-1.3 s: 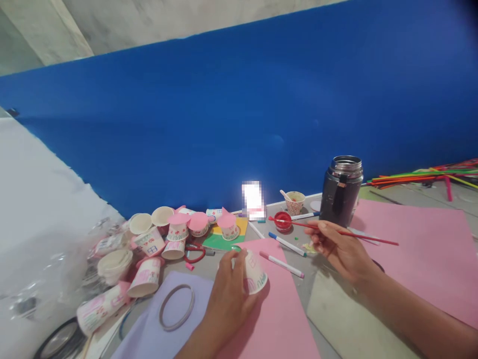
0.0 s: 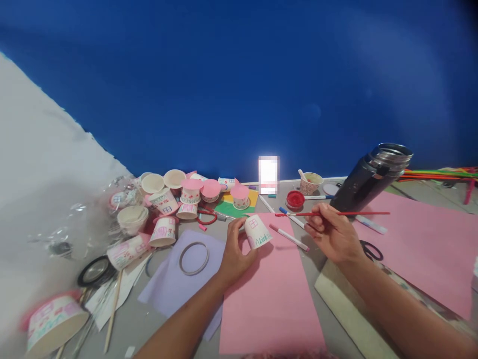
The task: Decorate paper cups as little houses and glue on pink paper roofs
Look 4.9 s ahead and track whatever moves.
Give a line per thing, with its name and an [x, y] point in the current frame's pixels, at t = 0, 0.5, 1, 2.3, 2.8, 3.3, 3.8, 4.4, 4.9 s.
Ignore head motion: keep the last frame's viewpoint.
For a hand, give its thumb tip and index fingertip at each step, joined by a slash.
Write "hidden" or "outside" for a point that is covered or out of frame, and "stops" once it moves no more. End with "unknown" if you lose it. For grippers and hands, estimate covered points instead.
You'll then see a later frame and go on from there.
white paper cup with house drawings: [258, 231] [256, 233] [262, 241] stops
long red paintbrush: [327, 214] [334, 220] [336, 224] [344, 226] [348, 237] [333, 217] [353, 167] [346, 185] [349, 180]
left hand: [261, 246]/[249, 221] [259, 248]/[248, 221] [272, 259]/[259, 225] [273, 263]/[262, 226] [272, 259]/[260, 224] [273, 260]/[261, 226] [268, 254]/[257, 224] stops
right hand: [318, 205]/[312, 211] [309, 221]/[305, 225] [302, 229]/[300, 233] [303, 233]/[301, 236] [303, 239]/[301, 244] [303, 221]/[305, 231] [314, 174]/[316, 184] [315, 184]/[314, 192] [322, 177]/[319, 190]

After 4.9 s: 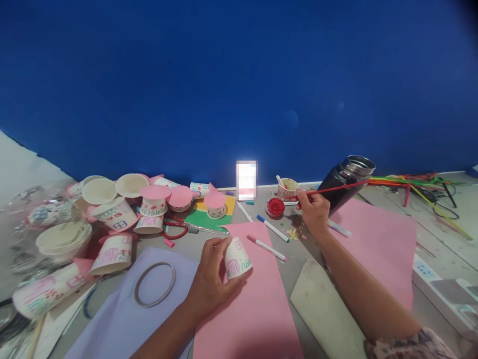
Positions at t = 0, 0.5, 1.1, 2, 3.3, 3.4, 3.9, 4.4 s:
long red paintbrush: [323, 191] [319, 185] [325, 186] [315, 232] [313, 231] [312, 233] [312, 237] [311, 232]
left hand: [243, 270]/[234, 239] [242, 270]/[233, 239] [242, 269]/[231, 237] [245, 275]/[236, 241] [250, 281]/[239, 244] stops
right hand: [299, 188]/[296, 199] [292, 188]/[293, 201] [303, 183]/[300, 197] [268, 253]/[267, 259] [262, 258]/[262, 262] [264, 255]/[264, 260] [259, 265]/[260, 269] [263, 257]/[265, 261]

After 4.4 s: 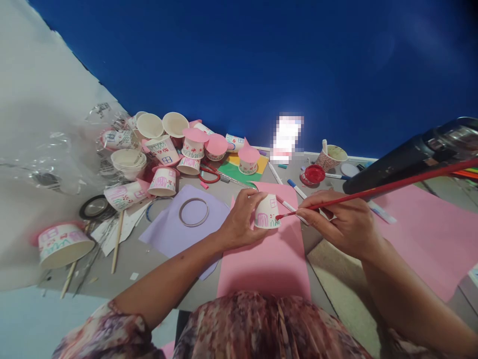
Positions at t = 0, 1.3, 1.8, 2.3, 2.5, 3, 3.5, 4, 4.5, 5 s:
long red paintbrush: [372, 192] [370, 182] [373, 184] [380, 185] [383, 194] [383, 188] [380, 184] [380, 185] [382, 188] [387, 197]
left hand: [275, 230]/[271, 195] [274, 230]/[272, 197] [272, 227]/[271, 196] [266, 226]/[268, 194] [268, 228]/[269, 195] [269, 228]/[269, 195] [269, 229]/[269, 196] [270, 230]/[270, 196] stops
right hand: [299, 208]/[300, 213] [302, 201]/[304, 207] [305, 199]/[307, 207] [310, 200]/[310, 206] [312, 202]/[309, 209] [312, 200]/[309, 207] [310, 197]/[312, 205] [306, 200]/[310, 208] [306, 205]/[308, 209] [309, 208]/[311, 213]

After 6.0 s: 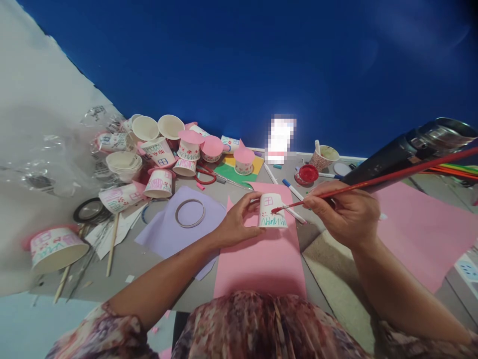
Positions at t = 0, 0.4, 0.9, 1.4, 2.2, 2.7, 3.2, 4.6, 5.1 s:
white paper cup with house drawings: [272, 211] [272, 211] [272, 210] [268, 208] [264, 210] [260, 202] [262, 204] hidden hidden
long red paintbrush: [367, 182] [366, 180] [368, 181] [376, 179] [413, 178] [386, 181] [361, 175] [369, 167] [371, 165]
left hand: [268, 233]/[265, 196] [268, 234]/[266, 196] [268, 233]/[264, 196] [266, 230]/[261, 193] [254, 219]/[264, 198] [254, 210]/[256, 186] [256, 212]/[260, 187] unknown
right hand: [304, 195]/[305, 202] [303, 197]/[304, 203] [310, 194]/[310, 200] [321, 186]/[322, 194] [325, 178]/[316, 182] [319, 179]/[312, 186] [334, 167]/[319, 174] [352, 152]/[325, 167] [349, 148]/[328, 164]

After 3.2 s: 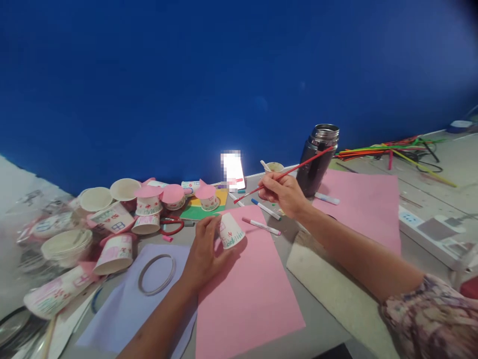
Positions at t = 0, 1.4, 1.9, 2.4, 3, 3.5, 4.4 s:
long red paintbrush: [284, 175] [288, 168] [289, 165] [296, 160] [296, 210] [295, 216] [297, 220]
right hand: [261, 176]/[260, 185] [269, 161]/[261, 178] [268, 159]/[262, 176] [261, 163]/[263, 180] [259, 222]/[259, 225] [261, 226]/[259, 232] [257, 232]/[256, 239]

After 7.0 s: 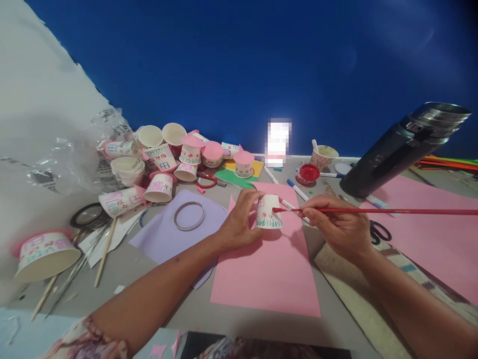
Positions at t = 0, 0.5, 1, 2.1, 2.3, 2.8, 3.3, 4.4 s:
long red paintbrush: [372, 210] [372, 215] [377, 211] [378, 211] [380, 209] [393, 196] [395, 202] [393, 202]
left hand: [265, 227]/[268, 196] [267, 227]/[269, 196] [268, 227]/[268, 196] [264, 226]/[268, 195] [265, 226]/[269, 195] [259, 223]/[263, 187] [260, 226]/[267, 192] [269, 228]/[272, 193]
right hand: [306, 207]/[301, 215] [303, 212]/[299, 219] [307, 208]/[306, 216] [307, 210]/[304, 219] [308, 208]/[304, 218] [320, 197]/[315, 207] [312, 205]/[309, 215] [315, 206]/[312, 212]

